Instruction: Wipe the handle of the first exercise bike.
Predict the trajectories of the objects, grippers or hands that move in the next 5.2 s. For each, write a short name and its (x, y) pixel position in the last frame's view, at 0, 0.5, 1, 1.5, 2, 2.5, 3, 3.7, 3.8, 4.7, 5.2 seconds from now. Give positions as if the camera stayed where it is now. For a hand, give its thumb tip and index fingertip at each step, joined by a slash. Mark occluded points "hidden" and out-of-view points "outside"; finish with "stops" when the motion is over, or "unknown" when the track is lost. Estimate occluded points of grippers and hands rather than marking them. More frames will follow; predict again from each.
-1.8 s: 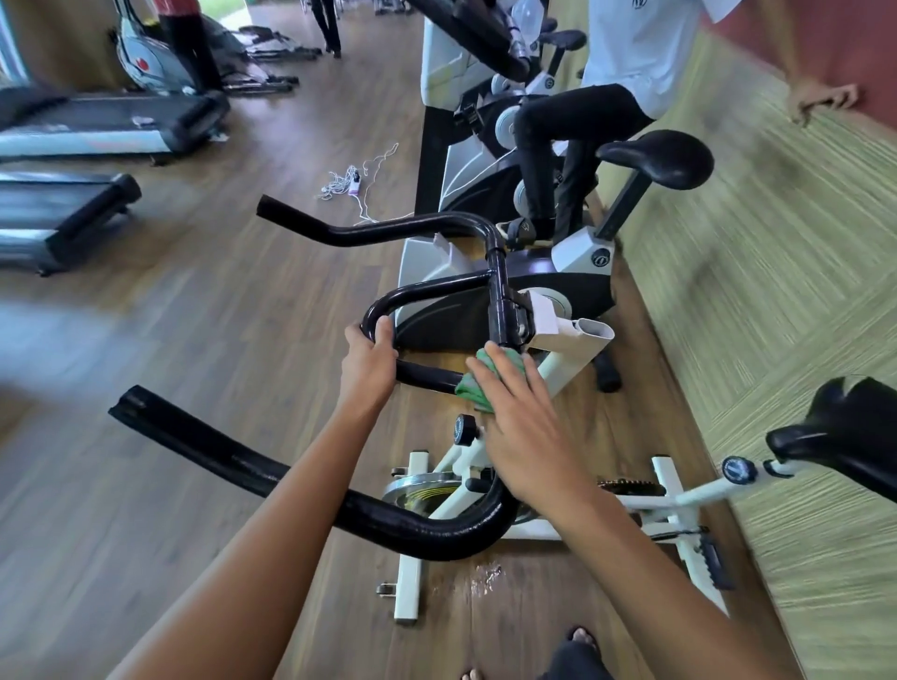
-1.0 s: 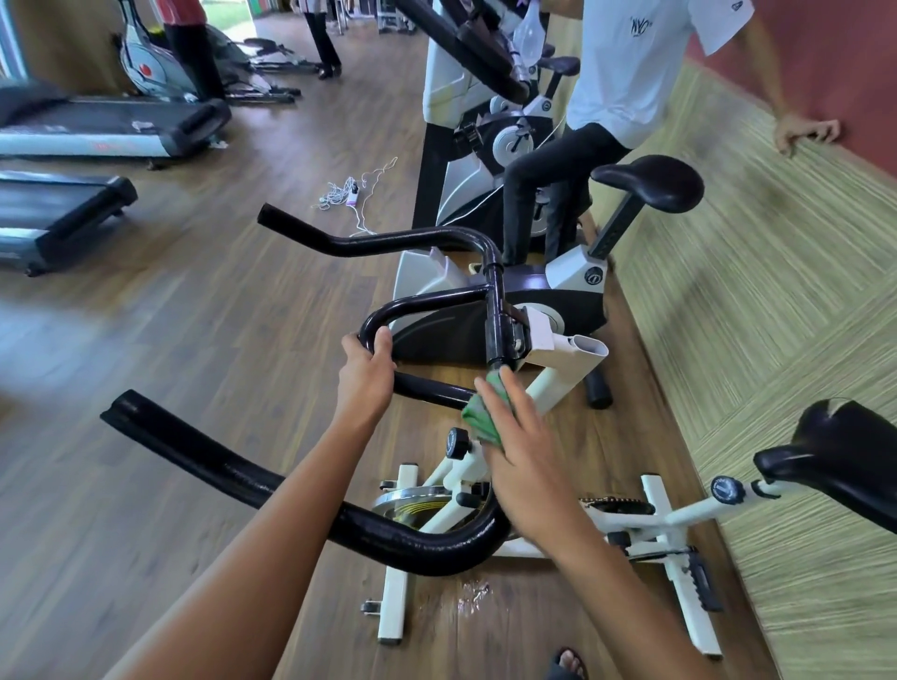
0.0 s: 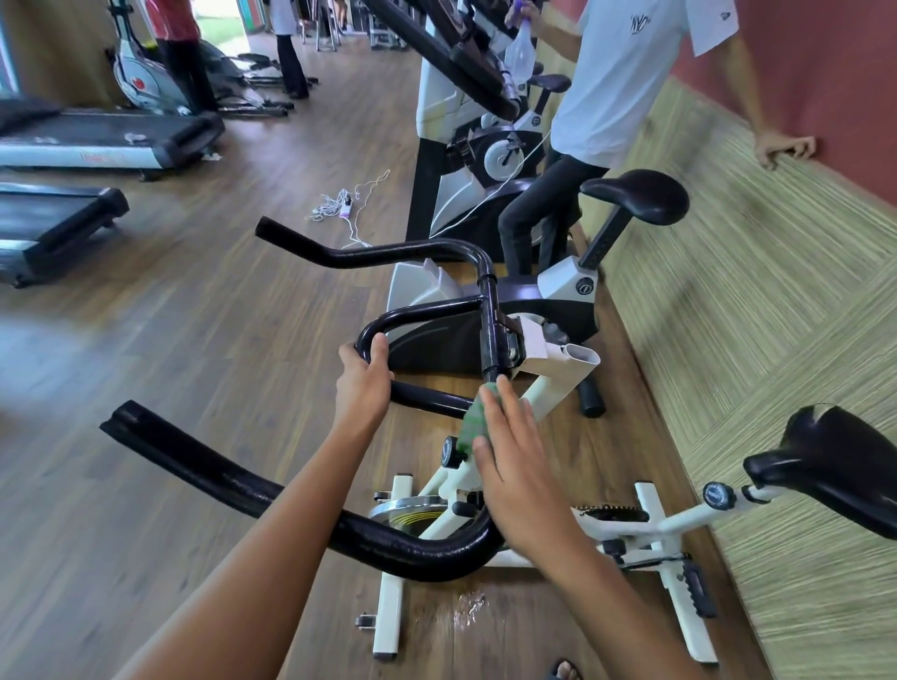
green checked cloth: (478, 419) (475, 404) (475, 413) (534, 401) (441, 355) (451, 365) (440, 393) (426, 387) (414, 383) (386, 397) (388, 385)
left hand: (377, 335)/(371, 347) (378, 336)/(371, 347) (375, 336)/(372, 349) (355, 334)/(347, 337) (442, 344)/(431, 339) (428, 332)/(433, 337) (398, 314)/(399, 313) (417, 328)/(449, 346) (400, 331)/(443, 344) (383, 342)/(407, 359) (347, 356)/(359, 359)
right hand: (475, 429)/(481, 377) (477, 410)/(477, 368) (467, 425)/(475, 374) (524, 372)/(516, 340) (453, 325)/(414, 333) (486, 326)/(435, 333) (450, 373)/(430, 370) (413, 385)/(402, 372) (404, 378)/(397, 365) (393, 360)/(369, 360) (418, 364)/(407, 353)

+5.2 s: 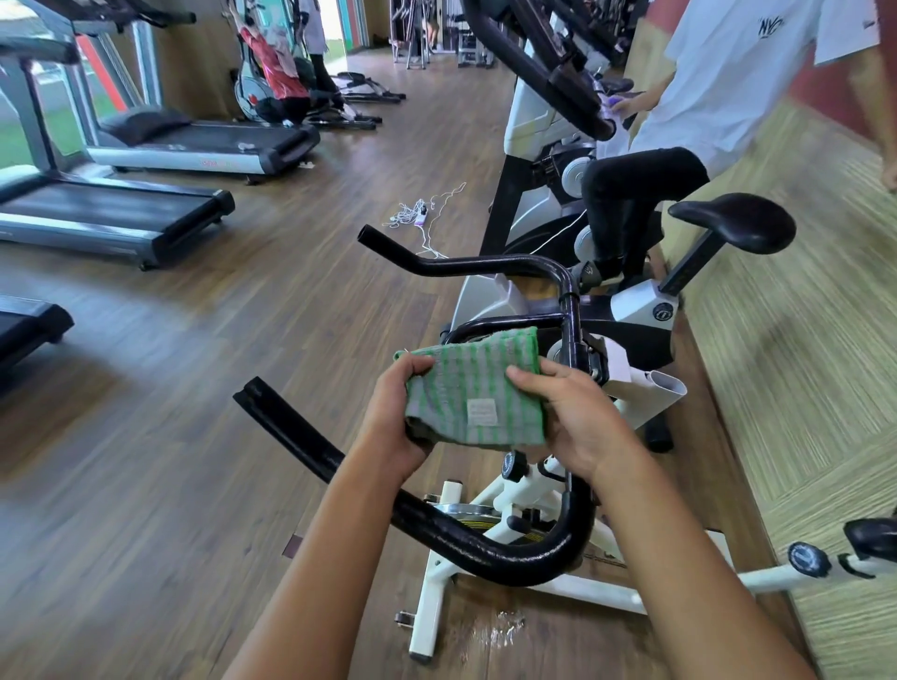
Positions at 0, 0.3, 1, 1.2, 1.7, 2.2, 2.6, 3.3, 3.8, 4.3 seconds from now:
green checked cloth: (475, 391) (489, 375) (409, 392) (438, 384) (456, 368) (476, 306) (536, 282) (551, 316) (559, 316) (550, 317)
left hand: (439, 360)/(452, 364) (432, 358)/(445, 363) (357, 359)/(428, 366) (410, 356)/(443, 355) (460, 349)/(466, 347) (488, 284)/(495, 286) (554, 232)/(547, 254) (555, 327)/(565, 304) (553, 326)/(571, 311) (554, 322)/(569, 299)
right hand: (505, 375)/(495, 363) (512, 346)/(501, 338) (402, 375)/(405, 359) (435, 356)/(444, 344) (467, 377)/(462, 375) (595, 276)/(585, 279) (604, 313)/(592, 345) stops

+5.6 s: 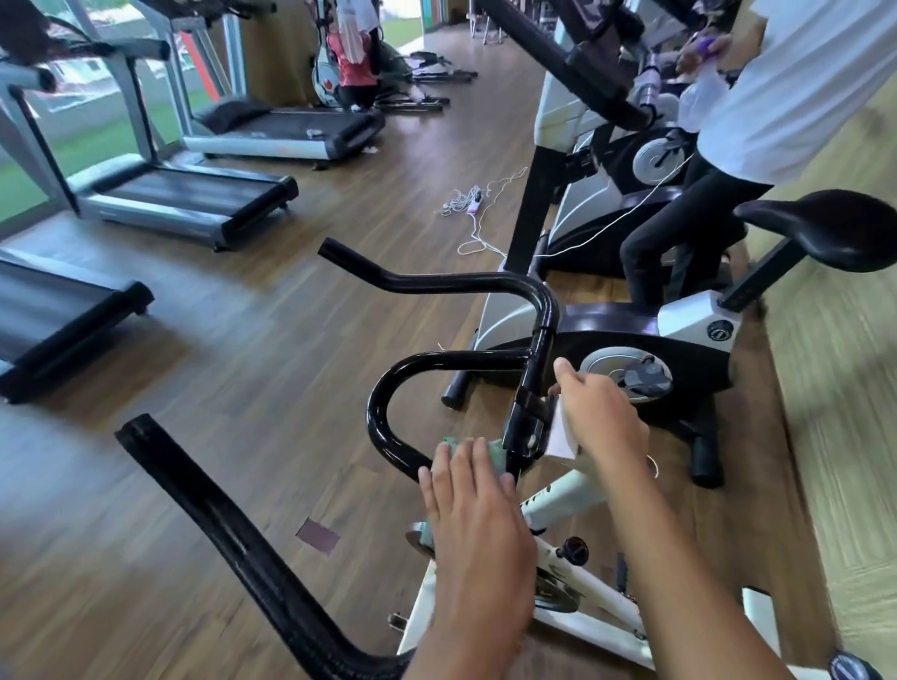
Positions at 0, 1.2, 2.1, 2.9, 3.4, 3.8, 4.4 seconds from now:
green checked cloth: (469, 470) (469, 479) (520, 387) (430, 314) (530, 296) (564, 322) (555, 358)
left hand: (493, 467)/(475, 441) (506, 476)/(509, 437) (531, 368)/(529, 338) (423, 297)/(469, 284) (511, 305)/(536, 264) (565, 333)/(574, 307) (566, 356)/(564, 353)
right hand: (568, 357)/(558, 389) (569, 359)/(558, 383) (565, 353)/(556, 383) (570, 356)/(555, 397) (570, 354)/(557, 388) (565, 351)/(556, 385) (582, 364)/(573, 377)

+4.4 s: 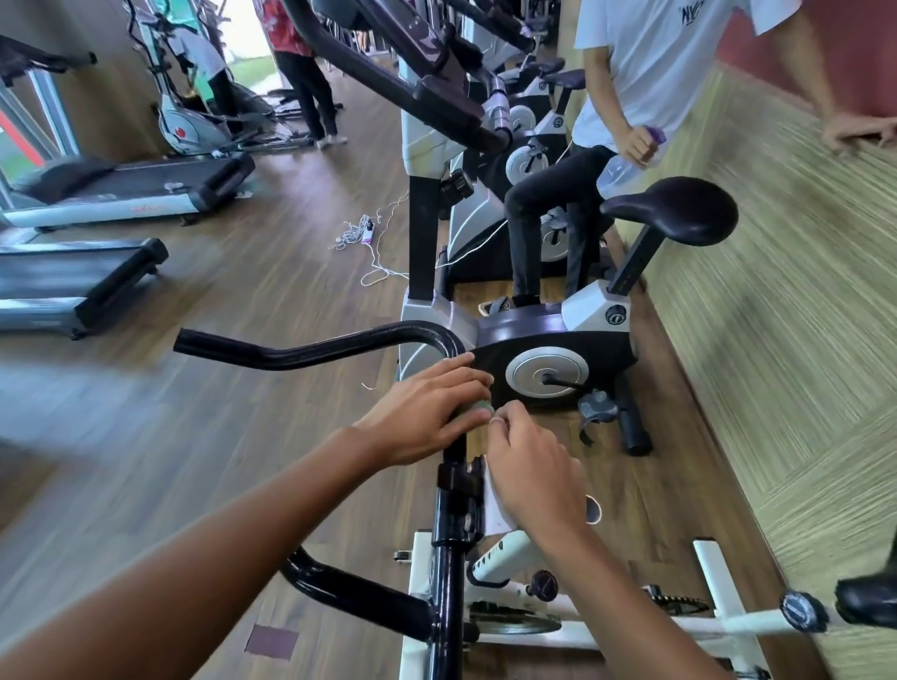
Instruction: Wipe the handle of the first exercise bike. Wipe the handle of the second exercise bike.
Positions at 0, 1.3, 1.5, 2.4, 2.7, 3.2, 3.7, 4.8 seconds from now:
green checked cloth: (474, 408) (413, 427) (348, 463) (378, 591) (247, 603) outside outside (190, 282)
left hand: (484, 406)/(483, 398) (444, 382)/(435, 428) (379, 423)/(367, 468) (333, 565)/(388, 551) (227, 565)/(246, 555) outside outside (184, 271)/(197, 279)
right hand: (501, 413)/(496, 427) (502, 405)/(501, 444) (497, 403)/(498, 446) (494, 403)/(492, 433) (339, 445)/(334, 439) outside outside (177, 291)/(197, 275)

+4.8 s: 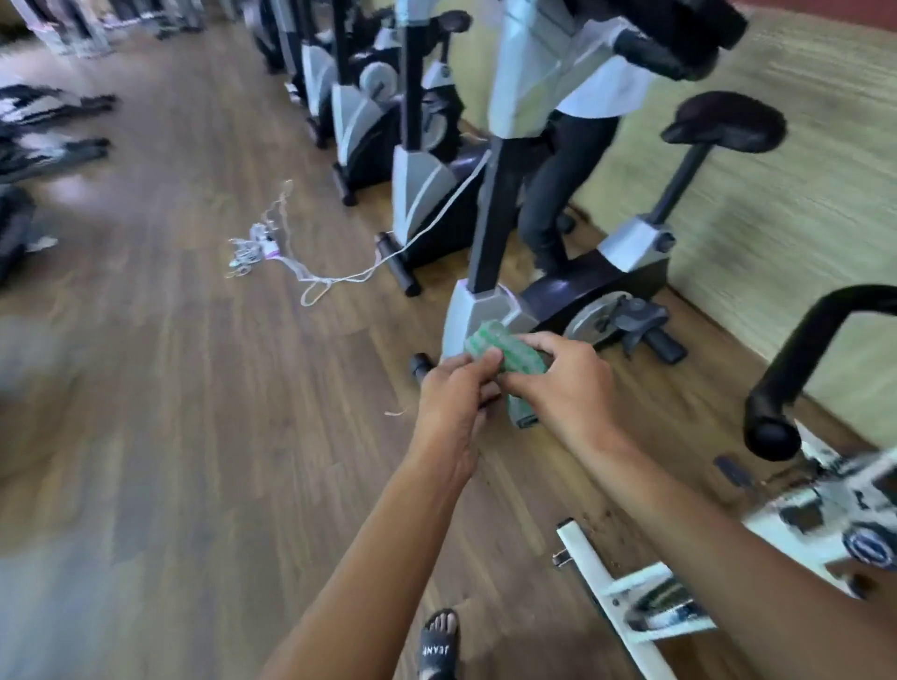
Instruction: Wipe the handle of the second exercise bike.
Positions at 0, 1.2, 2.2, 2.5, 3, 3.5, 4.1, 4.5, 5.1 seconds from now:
green checked cloth: (507, 358) (736, 405) (783, 330) (872, 273) (876, 284) (880, 293) (755, 371) (692, 426) (728, 451)
left hand: (499, 343)/(501, 350) (808, 357)/(761, 389) (842, 292)/(779, 308) outside/(857, 277) outside outside/(894, 306) (809, 318)/(752, 339) (790, 388)/(764, 414) (741, 385)/(788, 446)
right hand: (496, 380)/(500, 344) outside/(895, 366) outside outside outside outside outside outside outside

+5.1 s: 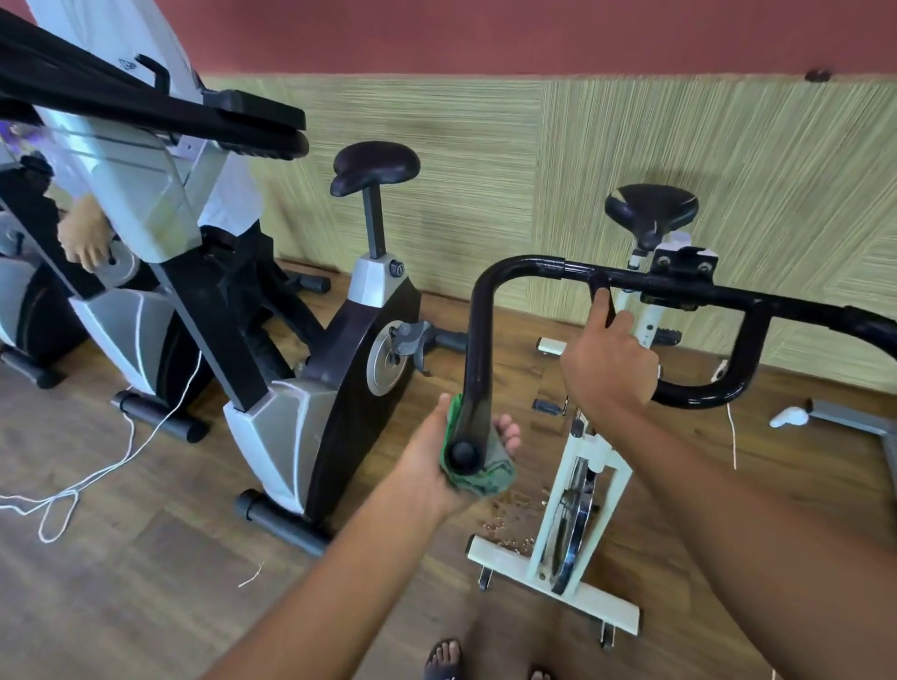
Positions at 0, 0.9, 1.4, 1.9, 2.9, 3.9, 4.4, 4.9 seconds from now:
green checked cloth: (475, 454) (474, 396) (491, 317) (508, 270) (486, 361) (572, 517) (610, 487) (486, 422)
left hand: (454, 394)/(506, 423) (479, 342)/(515, 372) (508, 290)/(519, 294) (565, 268)/(536, 296) (496, 328)/(517, 335) (522, 443)/(582, 480) (589, 396)/(592, 387) (461, 335)/(480, 353)
right hand: (594, 337)/(612, 287) (592, 332)/(612, 286) (592, 337)/(609, 306) (590, 336)/(613, 304) (586, 322)/(611, 286) (595, 486)/(549, 475) (605, 444)/(586, 411) (480, 379)/(471, 349)

